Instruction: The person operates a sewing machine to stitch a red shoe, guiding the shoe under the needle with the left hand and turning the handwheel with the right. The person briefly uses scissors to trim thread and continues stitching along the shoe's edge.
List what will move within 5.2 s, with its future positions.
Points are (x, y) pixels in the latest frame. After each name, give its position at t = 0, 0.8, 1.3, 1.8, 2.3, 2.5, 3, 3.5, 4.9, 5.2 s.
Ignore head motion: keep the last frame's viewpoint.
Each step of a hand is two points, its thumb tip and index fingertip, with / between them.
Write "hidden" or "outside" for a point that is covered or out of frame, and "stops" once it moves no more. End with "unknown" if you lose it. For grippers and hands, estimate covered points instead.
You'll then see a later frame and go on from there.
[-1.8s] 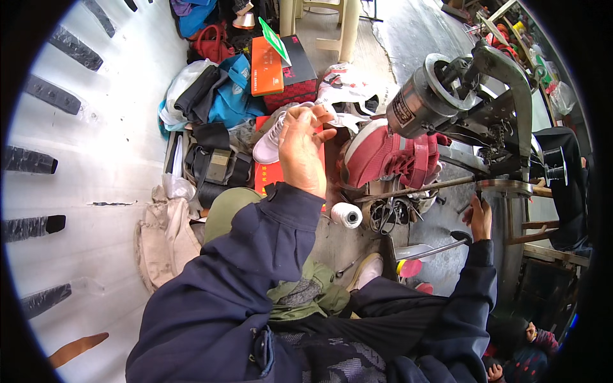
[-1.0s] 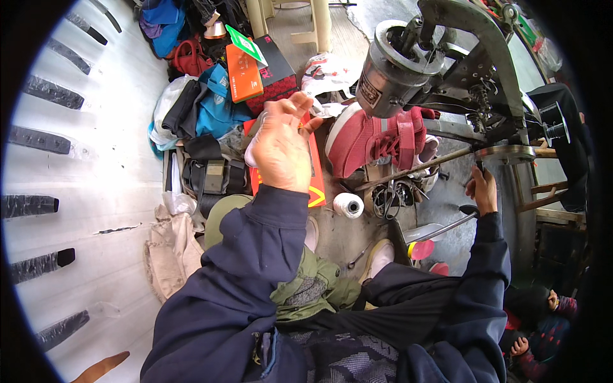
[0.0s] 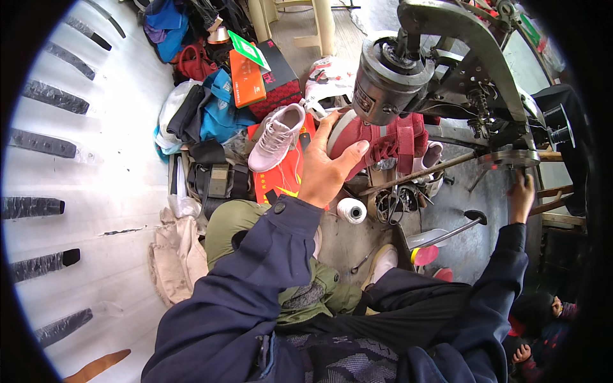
metal handwheel with crank handle: (510, 158) (510, 157) (511, 157) (510, 157) (509, 157) (512, 157) (510, 157) (509, 157) (491, 152) (491, 152)
left hand: (368, 143)/(351, 110) (368, 140)/(352, 112) (366, 136)/(352, 109) (365, 134)/(355, 108) (363, 132)/(354, 106) (363, 132)/(354, 106) (360, 136)/(354, 107) (361, 132)/(353, 106) (360, 120)/(369, 101) (366, 117)/(376, 103)
right hand: (521, 171)/(517, 174) (479, 173)/(474, 177) (485, 172)/(484, 179) (496, 171)/(493, 176) (512, 172)/(510, 173) (478, 172)/(476, 179) (483, 175)/(482, 178) (509, 171)/(507, 172) (458, 188)/(455, 188) (420, 164)/(423, 132)

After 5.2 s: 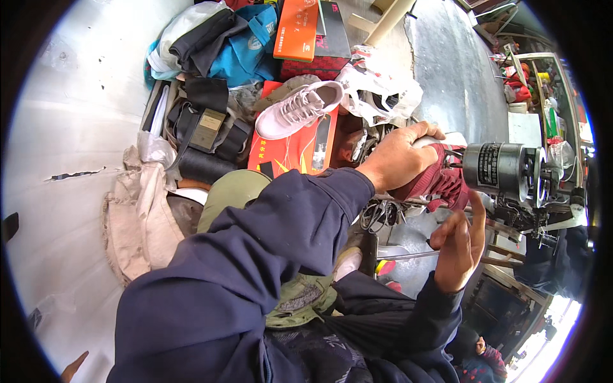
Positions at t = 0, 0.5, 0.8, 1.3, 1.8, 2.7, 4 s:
red sneaker with white sole: (435, 174) (442, 166) (446, 169) (457, 182) (446, 171) (465, 155) (465, 155)
black-handled scissors: (374, 215) (374, 215) (374, 215) (374, 215) (374, 215) (376, 217) (433, 185)
left hand: (435, 152)/(443, 141) (433, 156)/(442, 144) (430, 156)/(440, 145) (436, 146)/(436, 141) (436, 141)/(439, 133) (437, 129)/(434, 128) (437, 131)/(437, 130)
right hand: (465, 221)/(470, 191) (469, 191)/(469, 180) (420, 220)/(457, 187) (423, 245)/(429, 220) (375, 250)/(376, 241) (370, 221)/(376, 224) (451, 190)/(414, 188)

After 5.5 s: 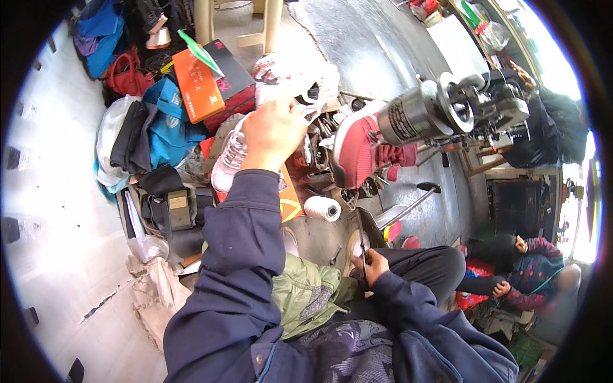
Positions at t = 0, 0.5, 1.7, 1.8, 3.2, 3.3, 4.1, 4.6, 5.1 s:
red sneaker with white sole: (368, 148) (368, 148) (394, 165) (393, 164) (378, 164) stops
black-handled scissors: (364, 251) (361, 192) (355, 194) stops
left hand: (297, 109)/(291, 109) (330, 111)/(325, 117) (357, 145)/(347, 120) (356, 145)/(346, 121) (355, 133)/(351, 110) (355, 133)/(351, 109) (355, 139)/(352, 113) (354, 140)/(353, 114) (356, 131)/(358, 112)
right hand: (351, 260)/(362, 263) (355, 196)/(364, 192) (449, 150)/(447, 153) (461, 148)/(458, 150) (455, 148)/(454, 153) (447, 150)/(447, 155) (483, 141)/(478, 147) (480, 142)/(478, 145) (477, 144)/(475, 145)

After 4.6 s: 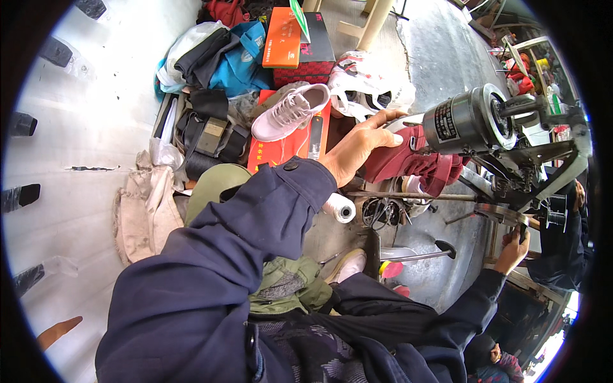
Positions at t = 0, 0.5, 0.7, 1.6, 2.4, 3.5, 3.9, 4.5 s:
metal handwheel with crank handle: (502, 214) (502, 213) (502, 214) (501, 214) (501, 214) (524, 224) stops
right hand: (515, 226)/(511, 228) (511, 225)/(508, 225) (498, 226)/(498, 225) (516, 224)/(512, 226) (516, 225)/(513, 226) (501, 211)/(486, 200) (503, 189)/(485, 186) (506, 188)/(488, 194)

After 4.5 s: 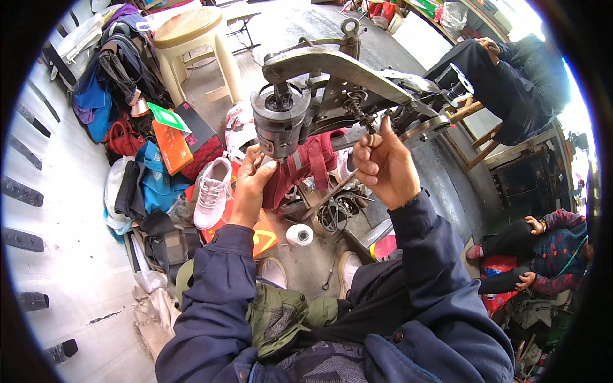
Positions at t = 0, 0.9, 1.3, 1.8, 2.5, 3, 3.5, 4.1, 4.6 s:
metal handwheel with crank handle: (425, 128) (423, 126) (424, 127) (429, 131) (429, 130) (438, 127) (431, 131) (428, 133) (423, 127)
right hand: (383, 120)/(368, 141) (445, 108)/(428, 100) (441, 136)/(424, 129) (405, 154)/(410, 153) (420, 139)/(420, 139) (444, 133)/(446, 134) (439, 128)/(439, 134) (403, 159)/(405, 157) (441, 126)/(428, 123)

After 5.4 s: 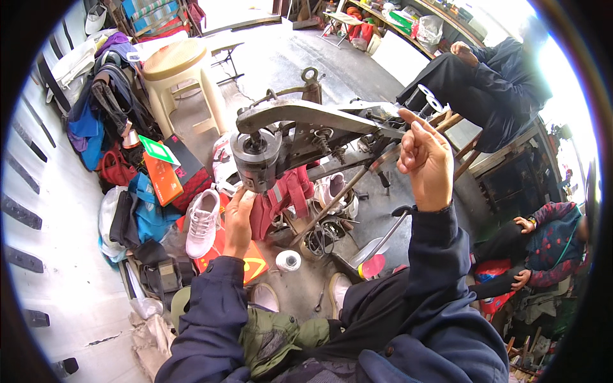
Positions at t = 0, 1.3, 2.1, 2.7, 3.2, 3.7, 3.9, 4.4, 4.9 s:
metal handwheel with crank handle: (398, 148) (398, 148) (398, 148) (407, 151) (414, 149) (405, 153) stops
left hand: (250, 195)/(258, 183) (248, 194)/(255, 183) (253, 189)/(260, 179) (257, 183)/(268, 171) (257, 187)/(266, 175) (249, 195)/(249, 180) (259, 215)/(262, 197) (256, 185)/(254, 158) (262, 200)/(255, 177)
right hand: (419, 126)/(401, 116) (350, 178)/(334, 168) (377, 191)/(382, 187) (384, 175)/(387, 177) (433, 143)/(435, 144) (385, 176)/(386, 180) (382, 177)/(383, 179) stops

